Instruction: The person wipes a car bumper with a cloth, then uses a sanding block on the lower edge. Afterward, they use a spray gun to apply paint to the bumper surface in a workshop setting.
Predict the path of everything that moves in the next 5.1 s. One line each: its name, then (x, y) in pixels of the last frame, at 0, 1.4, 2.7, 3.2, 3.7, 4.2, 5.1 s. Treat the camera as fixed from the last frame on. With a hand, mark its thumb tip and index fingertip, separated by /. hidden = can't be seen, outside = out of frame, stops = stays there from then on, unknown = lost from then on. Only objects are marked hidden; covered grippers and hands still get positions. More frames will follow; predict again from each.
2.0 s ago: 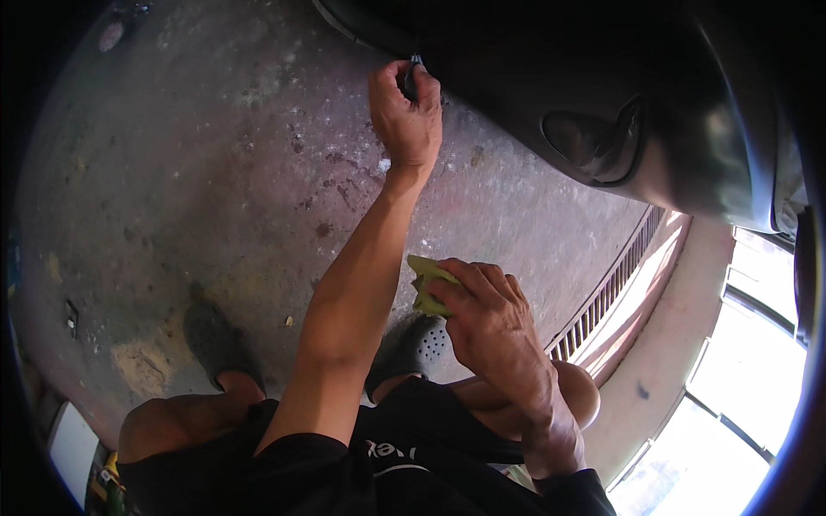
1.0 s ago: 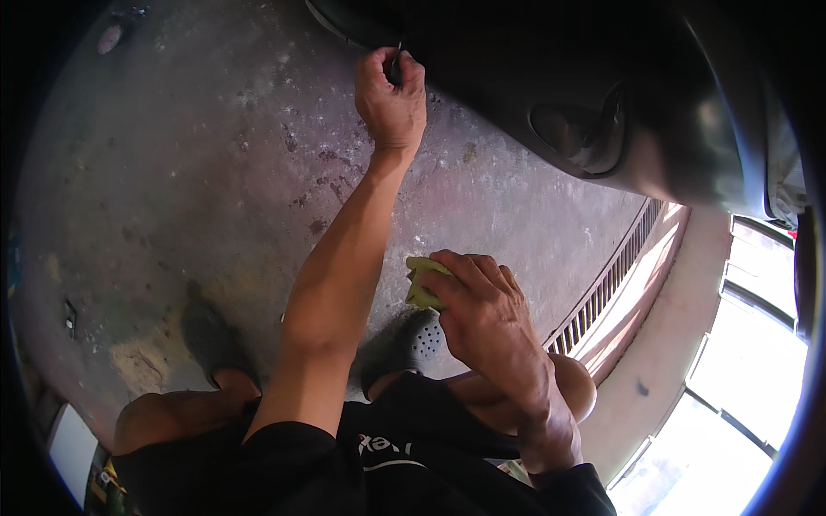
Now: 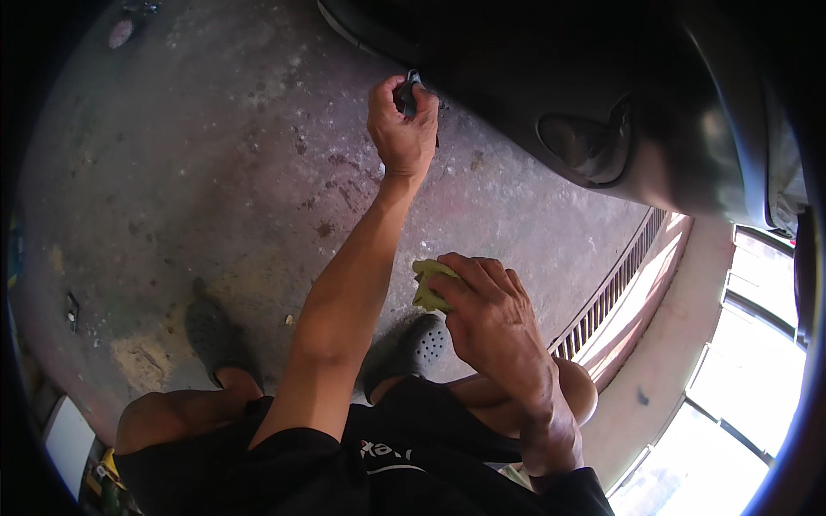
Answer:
dark sandpaper sheet: (408, 94) (418, 92) (291, 172) (299, 177) (309, 173) (318, 169) (330, 165)
yellow-green cloth: (431, 284) (432, 285) (366, 40) (391, 81) (401, 157) (381, 134) (393, 173)
left hand: (421, 83)/(407, 78) (426, 73)/(413, 68) (268, 146)/(270, 149) (277, 147)/(274, 151) (288, 137)/(288, 142) (279, 130)/(305, 133) (327, 139)/(323, 134)
right hand: (459, 311)/(436, 281) (458, 314)/(436, 284) (370, 65)/(354, 27) (394, 116)/(371, 80) (415, 165)/(427, 134) (398, 129)/(441, 70) (406, 176)/(438, 143)

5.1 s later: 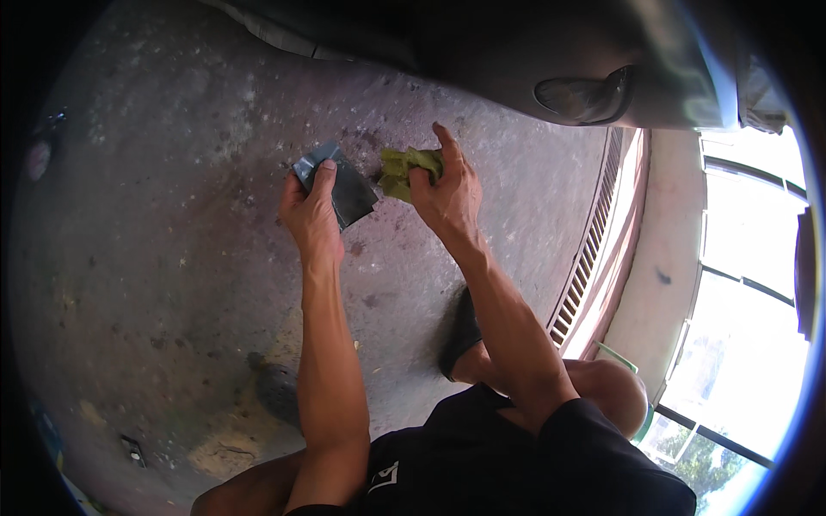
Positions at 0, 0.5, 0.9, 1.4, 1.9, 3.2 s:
dark sandpaper sheet: (341, 187) (374, 122) (381, 103) (389, 80) (386, 73) (313, 216)
yellow-green cloth: (407, 172) (497, 285) (512, 280) (517, 280) (516, 279) (366, 40)
left hand: (327, 163)/(318, 159) (398, 111)/(365, 117) (392, 94)/(380, 95) (402, 69)/(391, 69) (400, 66)/(388, 64) (319, 201)/(316, 197)
right hand: (422, 170)/(437, 127) (512, 282)/(504, 257) (528, 297)/(519, 270) (530, 291)/(522, 264) (528, 288)/(520, 261) (389, 78)/(344, 55)

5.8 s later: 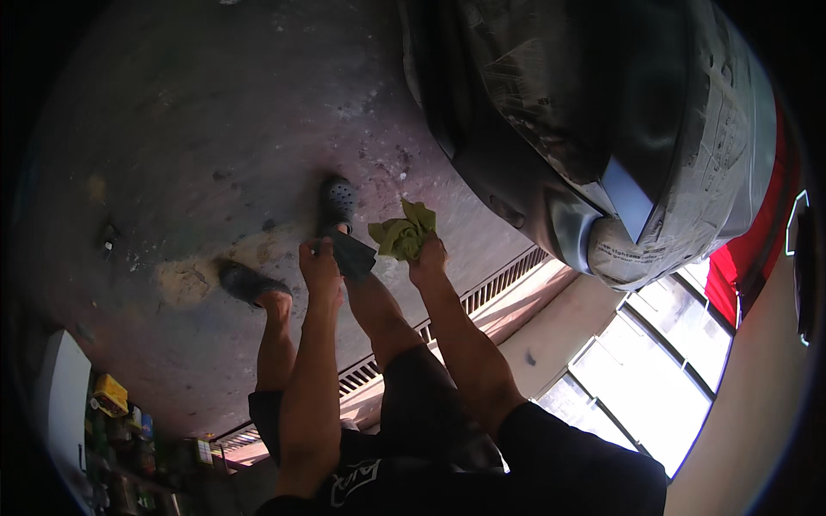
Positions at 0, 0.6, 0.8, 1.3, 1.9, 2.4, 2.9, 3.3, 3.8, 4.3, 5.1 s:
dark sandpaper sheet: (351, 254) (357, 227) (213, 205) hidden hidden hidden hidden hidden hidden hidden hidden
yellow-green cloth: (404, 232) (393, 172) (319, 176) (96, 155) hidden hidden hidden hidden hidden hidden hidden
left hand: (328, 237)/(324, 239) (325, 226)/(319, 226) (297, 158)/(302, 168) unknown
right hand: (430, 230)/(424, 223) (421, 171)/(415, 164) (330, 184)/(324, 162) (105, 127)/(114, 114) unknown

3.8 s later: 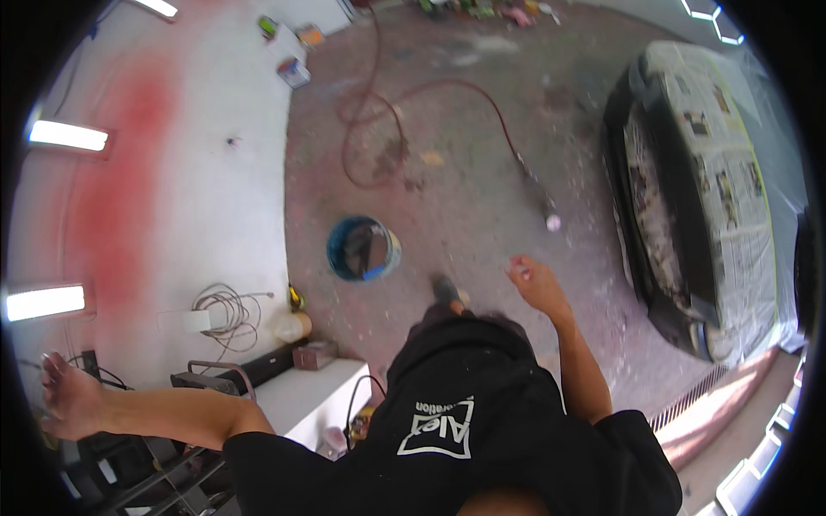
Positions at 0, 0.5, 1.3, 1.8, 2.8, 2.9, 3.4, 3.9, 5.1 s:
metal spray gun with paint cup: (546, 206) (546, 206) (546, 206) (546, 206) (577, 299) (586, 314) (624, 360) (620, 356) (629, 327)
left hand: (48, 405)/(52, 380) (388, 384)/(383, 388) (475, 182)/(470, 178) (526, 188)/(541, 177) (576, 281)/(591, 277) (587, 298)/(605, 292) (586, 275)/(598, 258) (607, 286)/(604, 277) (606, 319)/(605, 320)
right hand: (510, 273)/(516, 263) (519, 434)/(515, 438) (542, 286)/(532, 290) (519, 223)/(519, 227) (578, 261)/(578, 289) (590, 282)/(590, 302) (636, 347)/(631, 343) (631, 348)/(622, 338) (634, 336)/(626, 324)

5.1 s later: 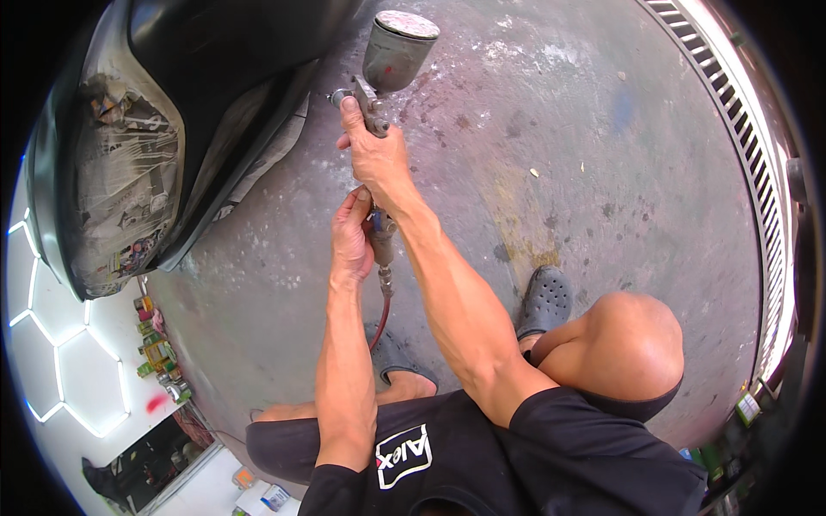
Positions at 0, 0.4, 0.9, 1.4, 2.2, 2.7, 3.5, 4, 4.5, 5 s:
metal spray gun with paint cup: (372, 98) (363, 98) (357, 91) (362, 95) (367, 95) (372, 93) (376, 101) (365, 111) (366, 109) (391, 98)
left hand: (364, 193)/(375, 184) (366, 187)/(374, 178) (401, 278)/(374, 257) (437, 351)/(432, 324) (441, 450)/(447, 444) (340, 213)/(349, 207) (359, 204)/(381, 200) (361, 202)/(378, 203) (364, 203)/(377, 199) (371, 200)/(387, 197)
right hand: (344, 98)/(343, 132) (352, 88)/(347, 131) (350, 81)/(345, 129) (367, 76)/(351, 123) (365, 76)/(351, 125) (354, 77)/(354, 122) (319, 106)/(337, 148) (320, 106)/(334, 151) (335, 100)/(346, 146) (337, 94)/(346, 137)

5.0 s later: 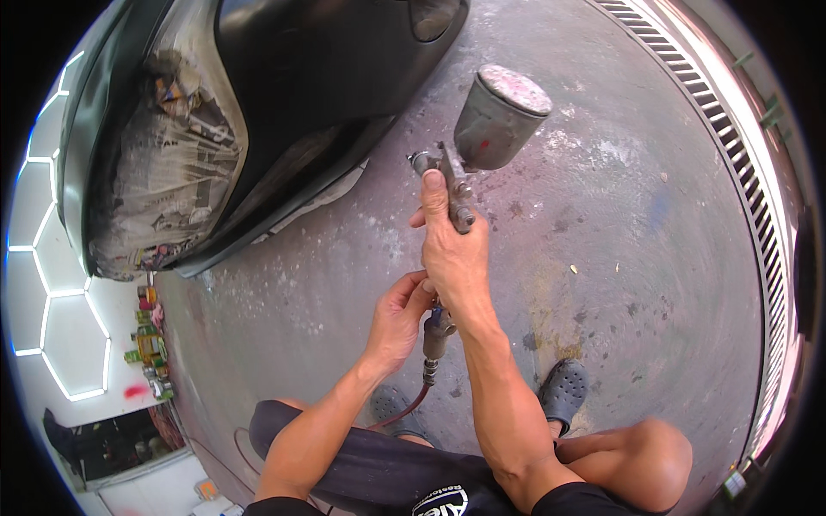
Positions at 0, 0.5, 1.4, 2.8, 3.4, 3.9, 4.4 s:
metal spray gun with paint cup: (458, 174) (451, 175) (478, 177) (459, 179) (467, 176) (480, 165) (488, 159)
left hand: (429, 279)/(441, 277) (429, 282)/(441, 278) (430, 290)/(437, 279) (428, 292)/(436, 283) (396, 274)/(406, 291) (398, 205)/(385, 153) (387, 172)/(386, 122)
right hand: (430, 173)/(419, 213) (417, 174)/(414, 207) (445, 178)/(438, 204) (429, 180)/(424, 211) (440, 179)/(432, 209) (465, 157)/(440, 206) (478, 151)/(452, 205)

